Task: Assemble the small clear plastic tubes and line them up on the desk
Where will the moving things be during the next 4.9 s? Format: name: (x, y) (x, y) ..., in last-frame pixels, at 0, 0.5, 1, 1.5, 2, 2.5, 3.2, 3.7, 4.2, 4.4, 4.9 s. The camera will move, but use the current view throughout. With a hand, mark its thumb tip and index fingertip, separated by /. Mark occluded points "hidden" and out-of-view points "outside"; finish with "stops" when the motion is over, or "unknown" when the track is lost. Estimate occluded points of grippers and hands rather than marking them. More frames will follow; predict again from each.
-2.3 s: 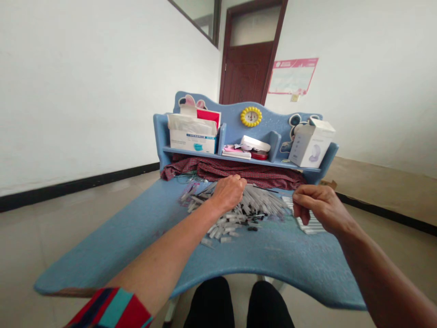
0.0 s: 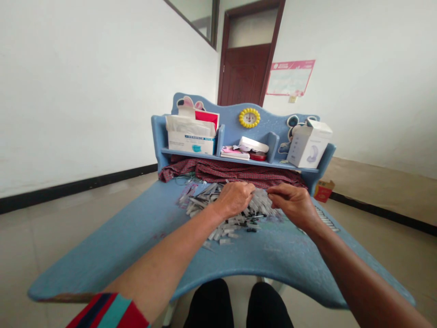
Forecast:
clear plastic pen tube: (257, 190) (258, 191) (258, 191) (259, 191) (260, 193) (261, 196) (265, 197) stops
left hand: (252, 195)/(251, 195) (254, 196)/(252, 196) (254, 196)/(252, 196) (253, 197)/(252, 197) (254, 197)/(253, 198) (255, 202)/(254, 202) (256, 201)/(254, 203) stops
right hand: (268, 197)/(266, 194) (267, 197)/(266, 198) (269, 197)/(267, 197) (270, 199)/(267, 200) (269, 199)/(266, 201) (268, 202)/(266, 201) (269, 202)/(272, 211) (270, 204)/(272, 212) (270, 201)/(275, 213) stops

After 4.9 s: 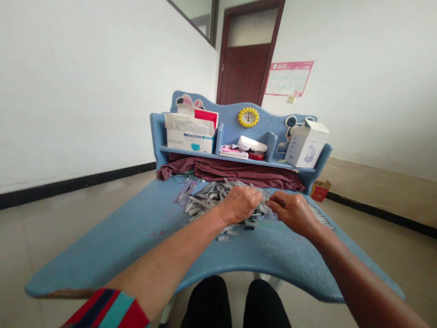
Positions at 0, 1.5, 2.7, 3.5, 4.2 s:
right hand: (267, 203)/(273, 210) (268, 201)/(274, 210) (268, 206)/(275, 215) (268, 203)/(278, 218) (267, 204)/(277, 219)

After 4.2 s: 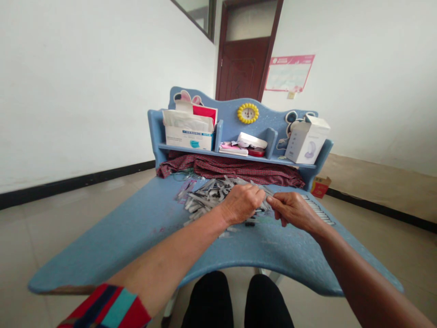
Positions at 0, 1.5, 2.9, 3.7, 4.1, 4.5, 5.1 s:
clear plastic pen tube: (266, 193) (266, 188) (269, 206) (276, 202) (276, 201) (278, 203) (272, 207)
left hand: (257, 199)/(257, 201) (256, 197)/(255, 195) (233, 225)/(237, 229) (247, 215)/(249, 218) (255, 214)/(255, 215) (265, 222)/(264, 219) (262, 226)/(267, 224)
right hand: (267, 200)/(277, 215) (271, 190)/(274, 200) (274, 196)/(275, 202) (282, 193)/(280, 199) (282, 194)/(279, 198) (282, 196)/(279, 203) (272, 206)/(272, 213)

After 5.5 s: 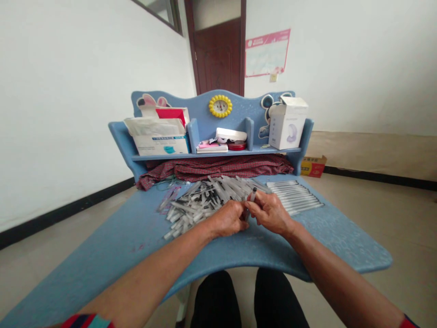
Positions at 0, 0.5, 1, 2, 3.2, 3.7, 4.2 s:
clear plastic pen tube: (250, 203) (249, 190) (253, 192) (284, 195) hidden hidden hidden
left hand: (245, 227)/(242, 226) (245, 216)/(245, 210) (244, 209)/(246, 204) (233, 195)/(233, 198) (221, 198)/(230, 193) (224, 192)/(230, 188) (225, 189)/(225, 187)
right hand: (247, 202)/(251, 210) (253, 197)/(250, 194) (256, 201)/(250, 199) (297, 190)/(291, 192) (237, 201)/(239, 208) (238, 208)/(244, 215) (244, 215)/(245, 222)

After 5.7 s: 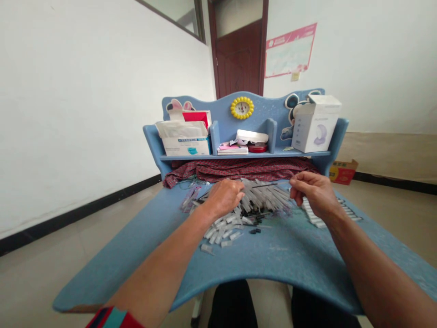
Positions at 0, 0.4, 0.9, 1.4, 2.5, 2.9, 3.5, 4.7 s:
clear plastic pen tube: (243, 190) (260, 196) (251, 192) (253, 199) (259, 216) (252, 214) (263, 215) (262, 214)
thin dark pen refill: (272, 184) (268, 194) hidden hidden hidden hidden hidden hidden
left hand: (243, 195)/(243, 195) (255, 200)/(254, 204) (260, 191)/(259, 197) (263, 197)/(261, 203) (271, 209)/(264, 216) (267, 213)/(261, 218) (258, 226)/(256, 233) (255, 223)/(252, 230)
right hand: (289, 181)/(292, 186) (268, 197)/(267, 199) (261, 230)/(258, 234) (274, 193)/(274, 191) (273, 193)/(271, 191) (274, 202)/(277, 206) (274, 219)/(277, 223) (268, 216)/(269, 216)

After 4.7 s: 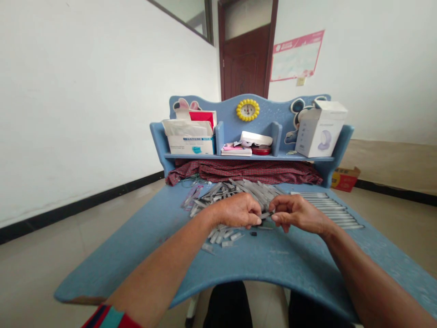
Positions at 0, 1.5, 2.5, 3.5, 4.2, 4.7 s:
clear plastic pen tube: (265, 216) (264, 215) (266, 207) (274, 194) (281, 191) (280, 192)
left hand: (257, 224)/(254, 231) (258, 225)/(256, 230) (260, 215)/(257, 217) (272, 201)/(269, 201) (253, 230)/(256, 235) (246, 226)/(249, 233)
right hand: (271, 218)/(272, 218) (268, 215)/(273, 222) (268, 206)/(276, 219) (262, 210)/(265, 212) (270, 201)/(271, 200) (270, 203)/(270, 203)

